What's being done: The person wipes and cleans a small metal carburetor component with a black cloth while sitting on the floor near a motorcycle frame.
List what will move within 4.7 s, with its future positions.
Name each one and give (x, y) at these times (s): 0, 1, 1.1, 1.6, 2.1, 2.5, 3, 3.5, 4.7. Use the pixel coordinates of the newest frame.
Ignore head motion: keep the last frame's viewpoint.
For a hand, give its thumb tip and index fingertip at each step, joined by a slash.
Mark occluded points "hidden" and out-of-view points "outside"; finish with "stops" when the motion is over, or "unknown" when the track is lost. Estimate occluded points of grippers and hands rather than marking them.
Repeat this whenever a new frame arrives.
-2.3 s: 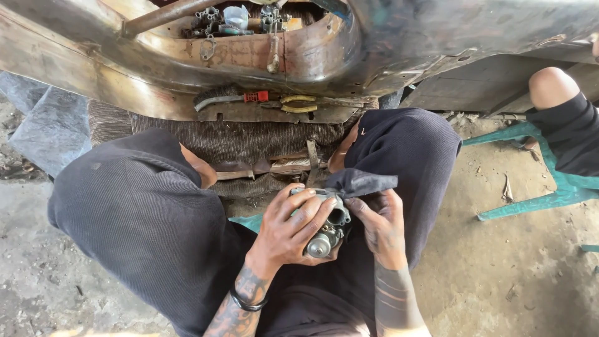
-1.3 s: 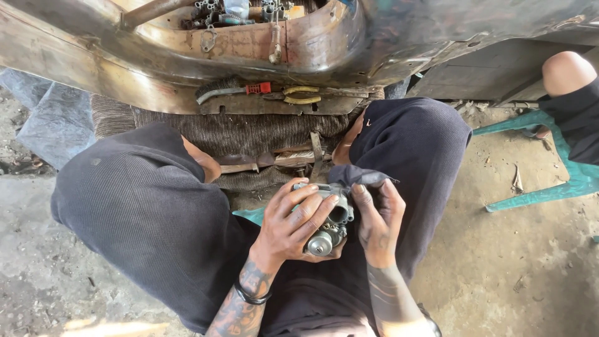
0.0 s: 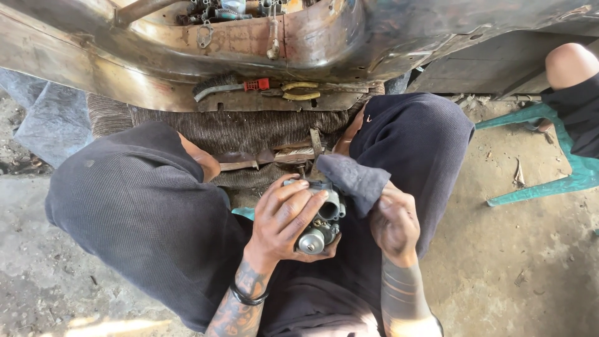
silver metal carburetor: (317, 215) (325, 214) (325, 213) (342, 197) (313, 190) (301, 182) (319, 191) (310, 192) (306, 186)
black cloth: (355, 180) (351, 178) (353, 180) (389, 180) (360, 177) (346, 171) (370, 174) (352, 176) (352, 170)
left hand: (342, 239)/(327, 193) (349, 238)/(344, 192) (348, 237)/(344, 191) (329, 264)/(291, 152) (325, 212)/(300, 160) (304, 196)/(292, 158) (315, 205)/(309, 162) (320, 212)/(295, 161) (314, 201)/(287, 159)
right hand: (380, 203)/(365, 191) (347, 185)/(346, 182) (347, 184)/(347, 185) (377, 179)/(376, 179) (354, 188)/(357, 195) (340, 183)/(341, 190) (386, 179)/(377, 184) (341, 192)/(343, 188) (328, 172)/(330, 175)

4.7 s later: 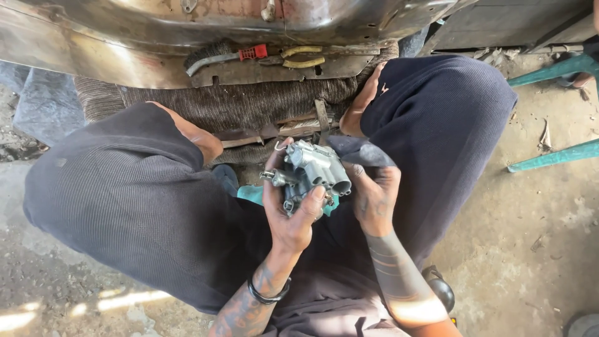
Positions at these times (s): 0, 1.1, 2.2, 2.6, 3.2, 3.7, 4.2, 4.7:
silver metal carburetor: (310, 174) (292, 166) (301, 166) (305, 165) (316, 171) (312, 171) (288, 165) (324, 175)
black cloth: (361, 153) (342, 158) (340, 152) (354, 152) (354, 148) (349, 151) (355, 158) (355, 156)
left hand: (319, 191)/(287, 145) (289, 174)/(279, 131) (298, 179)/(283, 135) (289, 178)/(283, 142) (315, 188)/(287, 139) (308, 186)/(284, 135) (273, 182)/(264, 151) (320, 192)/(297, 140)
right hand: (334, 156)/(337, 158) (332, 170)/(333, 173) (331, 161)/(330, 161) (371, 151)/(361, 147) (341, 153)/(343, 151) (344, 161)/(343, 158) (358, 163)/(342, 145) (348, 168)/(352, 163)

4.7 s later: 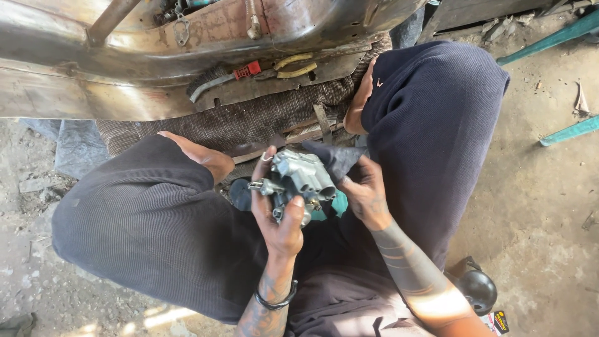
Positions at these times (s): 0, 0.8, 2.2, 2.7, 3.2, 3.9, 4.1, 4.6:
silver metal carburetor: (299, 182) (294, 179) (286, 177) (285, 176) (291, 178) (279, 177) (290, 179) (276, 176)
black cloth: (336, 158) (332, 158) (327, 160) (330, 160) (328, 162) (321, 169) (329, 162) (322, 168)
left hand: (298, 199)/(268, 152) (287, 197)/(264, 149) (279, 194)/(262, 148) (272, 191)/(263, 150) (285, 195)/(267, 151) (269, 196)/(254, 149) (281, 197)/(265, 151) (263, 192)/(254, 151)
right hand: (330, 171)/(334, 165) (336, 166)/(332, 167) (323, 171)/(323, 171) (341, 166)/(336, 169) (329, 163)/(319, 163) (314, 173)/(310, 171) (327, 166)/(321, 166) (319, 179)/(318, 176)

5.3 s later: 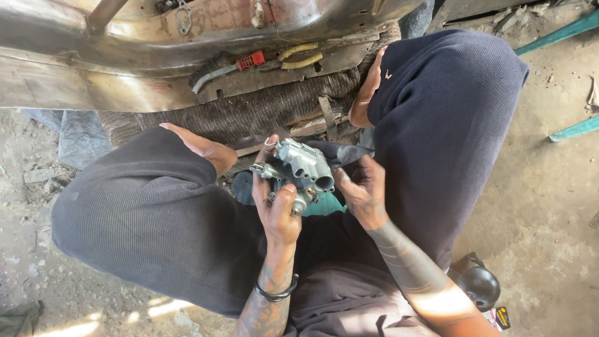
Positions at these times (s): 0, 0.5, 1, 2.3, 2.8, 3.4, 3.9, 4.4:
silver metal carburetor: (300, 172) (289, 170) (296, 174) (269, 205) (272, 210) (291, 196) (292, 196) (302, 159)
black cloth: (341, 154) (330, 153) (337, 156) (355, 167) (329, 181) (330, 175) (327, 175) (350, 153)
left hand: (289, 191)/(270, 140) (275, 189)/(262, 140) (284, 195)/(267, 141) (234, 221)/(249, 158) (248, 231)/(259, 167) (274, 217)/(286, 158) (280, 215)/(291, 159) (284, 181)/(282, 133)
right hand: (333, 164)/(333, 159) (326, 162)/(318, 163) (327, 164)/(324, 160) (367, 185)/(362, 186) (337, 198)/(343, 206) (319, 177)/(315, 164) (315, 174)/(316, 157) (340, 159)/(345, 141)

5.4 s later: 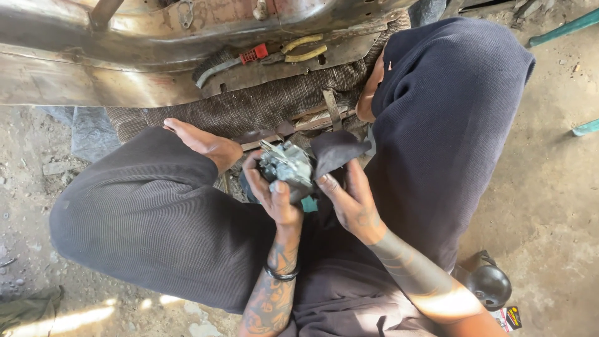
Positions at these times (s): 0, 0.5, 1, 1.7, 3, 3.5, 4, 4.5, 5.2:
silver metal carburetor: (286, 167) (287, 167) (294, 183) (281, 173) (286, 176) (287, 175) (288, 174) (287, 176) (287, 189)
black cloth: (336, 153) (334, 155) (328, 152) (326, 156) (334, 167) (332, 173) (329, 176) (331, 168) (326, 166)
left hand: (279, 190)/(266, 160) (286, 186)/(265, 158) (285, 201)/(275, 175) (266, 179)/(262, 156) (274, 172)/(266, 165) (277, 177)/(269, 161) (277, 178)/(271, 159) (277, 179)/(271, 159) (282, 197)/(272, 178)
right hand: (325, 180)/(324, 171) (324, 177)/(322, 174) (318, 181)/(315, 170) (322, 194)/(321, 173) (328, 190)/(331, 184) (325, 185)/(324, 178) (324, 184)/(323, 183) (322, 190)/(323, 182) (325, 196)/(321, 185)

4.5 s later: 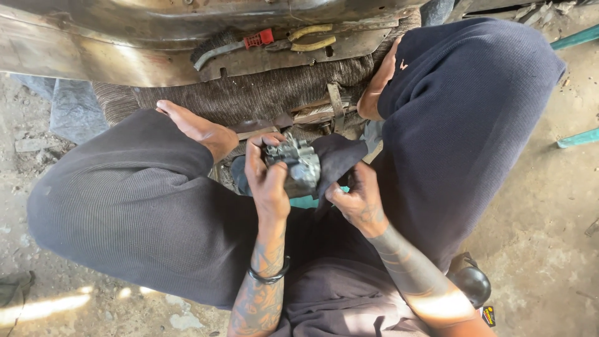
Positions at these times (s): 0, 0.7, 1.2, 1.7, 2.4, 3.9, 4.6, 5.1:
silver metal carburetor: (293, 164) (296, 177) (304, 185) (292, 170) (277, 173) (243, 195) (254, 193) (273, 196)
black cloth: (337, 159) (332, 157) (334, 160) (334, 153) (328, 162) (317, 202) (314, 203) (322, 201)
left hand: (283, 167)/(277, 146) (291, 185)/(280, 165) (293, 200)/(287, 180) (283, 175)/(270, 158) (258, 177)/(256, 153) (216, 197)/(216, 170) (230, 191)/(234, 168) (257, 194)/(260, 168)
right hand: (326, 181)/(328, 173) (330, 187)/(326, 176) (334, 198)/(331, 179) (326, 181)/(323, 174) (322, 190)/(321, 185) (315, 237)/(316, 223) (321, 232)/(326, 223) (321, 229)/(319, 225)

